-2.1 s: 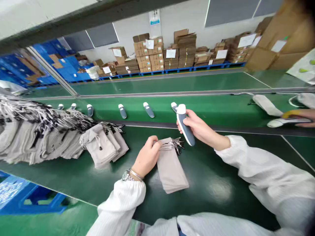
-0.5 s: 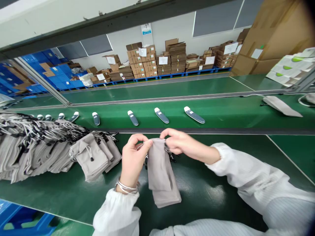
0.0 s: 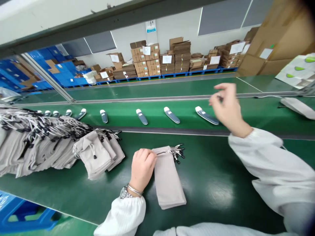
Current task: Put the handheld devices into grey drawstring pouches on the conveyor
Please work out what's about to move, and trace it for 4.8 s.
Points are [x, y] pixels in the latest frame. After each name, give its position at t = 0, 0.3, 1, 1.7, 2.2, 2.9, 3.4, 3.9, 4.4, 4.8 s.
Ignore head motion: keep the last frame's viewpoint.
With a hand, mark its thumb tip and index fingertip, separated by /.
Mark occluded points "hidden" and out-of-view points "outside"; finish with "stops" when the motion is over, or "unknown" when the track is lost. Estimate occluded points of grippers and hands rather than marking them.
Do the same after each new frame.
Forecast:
blue and white handheld device: [172, 115] [172, 113] [179, 120] hidden hidden hidden hidden hidden hidden hidden
blue and white handheld device: [142, 117] [142, 117] [142, 117] [142, 117] [165, 114] hidden hidden hidden hidden hidden
blue and white handheld device: [104, 116] [104, 116] [104, 116] [104, 116] [104, 116] [104, 116] [104, 116] [143, 108] [163, 139] hidden
grey drawstring pouch: [225, 137] [280, 108] stops
grey drawstring pouch: [168, 177] [170, 181] [172, 176] [172, 146] [239, 106] stops
grey drawstring pouch: hidden hidden hidden [170, 184] [172, 176] [168, 170] [185, 143] [199, 119] stops
grey drawstring pouch: hidden hidden hidden hidden hidden hidden [173, 177] [175, 177] [170, 168] [182, 133]
left hand: [154, 156]/[155, 159] [156, 156]/[160, 160] [168, 152]/[165, 155] [147, 143]/[143, 138] [159, 150]/[160, 153] [157, 143]/[153, 146] [161, 152]/[164, 151] [161, 153]/[163, 157] [165, 146]/[161, 147] [161, 145]/[158, 136]
right hand: [210, 98]/[213, 90] [170, 118]/[177, 113] [173, 127]/[172, 116] [195, 108]/[197, 109] [165, 119]/[167, 114] [171, 137]/[167, 136] [158, 106]/[157, 95] [141, 114]/[144, 114] [168, 139]/[164, 141] [197, 94]/[198, 94]

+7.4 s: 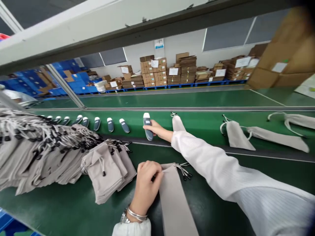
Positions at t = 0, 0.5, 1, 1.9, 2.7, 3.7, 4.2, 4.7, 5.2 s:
blue and white handheld device: [125, 126] [125, 126] [125, 126] [154, 126] hidden hidden hidden hidden hidden
blue and white handheld device: [97, 123] [97, 123] [97, 123] [97, 123] [97, 123] [97, 123] [97, 123] [97, 123] [148, 125]
grey drawstring pouch: [176, 202] [185, 211] [193, 174] [289, 134] stops
grey drawstring pouch: hidden hidden [181, 212] [174, 201] [231, 127] stops
grey drawstring pouch: hidden hidden hidden hidden hidden hidden hidden [173, 177] [170, 193]
left hand: [161, 170]/[161, 176] [178, 172]/[175, 176] [156, 161]/[151, 157] [161, 169]/[158, 173] [157, 169]/[158, 165] unknown
right hand: [144, 127]/[148, 125] [177, 155]/[176, 151] [209, 122]/[209, 121] [148, 128]/[151, 125] [157, 115]/[157, 102] unknown

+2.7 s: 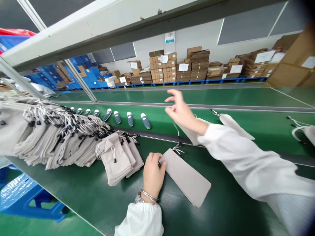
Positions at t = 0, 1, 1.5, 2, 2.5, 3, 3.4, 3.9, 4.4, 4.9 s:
blue and white handheld device: [130, 119] [130, 119] [130, 119] [130, 119] [156, 119] [212, 126] [212, 135] [190, 157] hidden hidden
grey drawstring pouch: hidden hidden hidden [177, 171] [175, 184] [175, 186] [178, 185] [191, 213] [176, 193] [223, 129]

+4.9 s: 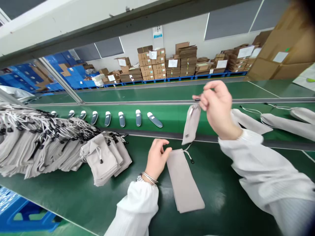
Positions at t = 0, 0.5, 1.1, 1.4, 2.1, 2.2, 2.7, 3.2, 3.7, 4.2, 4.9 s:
blue and white handheld device: [138, 118] [138, 118] [138, 118] [138, 118] [161, 118] [167, 119] [166, 148] hidden hidden hidden hidden
blue and white handheld device: [122, 119] [122, 119] [122, 119] [122, 119] [122, 119] [122, 119] [122, 119] [122, 119] [163, 117] [180, 121] [182, 131]
grey drawstring pouch: [191, 123] [221, 114] stops
grey drawstring pouch: [184, 182] [184, 183] [174, 175] [185, 161] [214, 119] stops
grey drawstring pouch: hidden hidden hidden [180, 190] [173, 179] [171, 180] [175, 182] [202, 129] [305, 131] stops
stack of grey drawstring pouches: [100, 159] [100, 159] [100, 159] [100, 159] [100, 159] [100, 159] [100, 159] [102, 159] [129, 167] [182, 189] [181, 203]
left hand: [168, 148]/[168, 146] [164, 156]/[166, 160] [157, 145]/[154, 148] [159, 145]/[159, 142] [167, 151]/[171, 155] [166, 152]/[170, 156] [165, 155]/[163, 156] [100, 159]/[85, 157] [124, 163]/[108, 154] [169, 168]/[166, 156] [162, 158]/[164, 159]
right hand: [199, 94]/[198, 91] [156, 122]/[159, 117] [180, 142]/[178, 143] [225, 110]/[227, 113] [158, 118]/[161, 115] [161, 118]/[165, 115] [168, 146]/[168, 147] [202, 100]/[206, 91] [159, 123]/[163, 117] [171, 117]/[175, 114] [171, 128]/[175, 120]

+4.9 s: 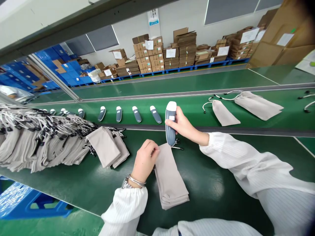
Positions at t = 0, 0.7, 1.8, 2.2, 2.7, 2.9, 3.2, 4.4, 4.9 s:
blue and white handheld device: [171, 123] [158, 130] hidden hidden hidden hidden hidden hidden hidden
blue and white handheld device: [156, 114] [156, 114] [179, 115] [175, 115] hidden hidden hidden hidden hidden
grey drawstring pouch: [170, 172] [167, 174] [218, 109] stops
grey drawstring pouch: hidden hidden [166, 176] [165, 172] [157, 172] [181, 144] [201, 111] [274, 107] [274, 107]
grey drawstring pouch: hidden hidden hidden hidden hidden [166, 178] [166, 178] [159, 176] [195, 106]
left hand: [157, 150]/[159, 151] [159, 147]/[157, 149] [154, 154]/[155, 157] [157, 153]/[156, 159] [156, 141]/[153, 144] [146, 139]/[142, 137] [155, 158]/[156, 156] [150, 143]/[147, 146] [158, 159]/[158, 160]
right hand: [164, 121]/[169, 113] [160, 133]/[159, 129] [175, 113]/[178, 106] [168, 110]/[172, 104] [163, 143]/[157, 139] [195, 117]/[198, 116] [208, 88]/[208, 81] [158, 141]/[156, 142] [192, 90]/[193, 79]

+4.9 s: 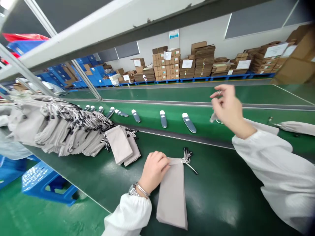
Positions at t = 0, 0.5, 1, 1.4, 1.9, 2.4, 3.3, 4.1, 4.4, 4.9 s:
blue and white handheld device: [189, 123] [188, 121] [172, 135] hidden hidden hidden hidden hidden hidden hidden
blue and white handheld device: [163, 119] [163, 119] [163, 119] [163, 119] [188, 121] [179, 126] hidden hidden hidden hidden
blue and white handheld device: [136, 116] [136, 116] [136, 116] [136, 116] [136, 116] [136, 116] [136, 116] [177, 130] [175, 135] hidden
grey drawstring pouch: [215, 117] [306, 120] stops
grey drawstring pouch: [172, 191] [167, 185] [166, 183] [195, 143] [224, 120] stops
grey drawstring pouch: hidden hidden hidden [166, 177] [166, 176] [171, 177] [222, 117] stops
grey drawstring pouch: hidden hidden hidden hidden hidden hidden [172, 176] [168, 186] [175, 184] [177, 180]
left hand: [168, 164]/[169, 165] [160, 155]/[164, 158] [166, 150]/[166, 156] [160, 144]/[158, 141] [161, 151]/[163, 155] [164, 154]/[163, 157] [160, 153]/[163, 153] [163, 154]/[167, 157] [165, 154]/[166, 158] [162, 144]/[163, 147]
right hand: [212, 101]/[214, 90] [183, 117]/[187, 116] [168, 136]/[169, 129] [211, 118]/[211, 116] [184, 121]/[188, 114] [177, 119]/[184, 115] [181, 110]/[184, 98] [171, 131]/[178, 116] [169, 137]/[177, 118] [169, 144]/[166, 147]

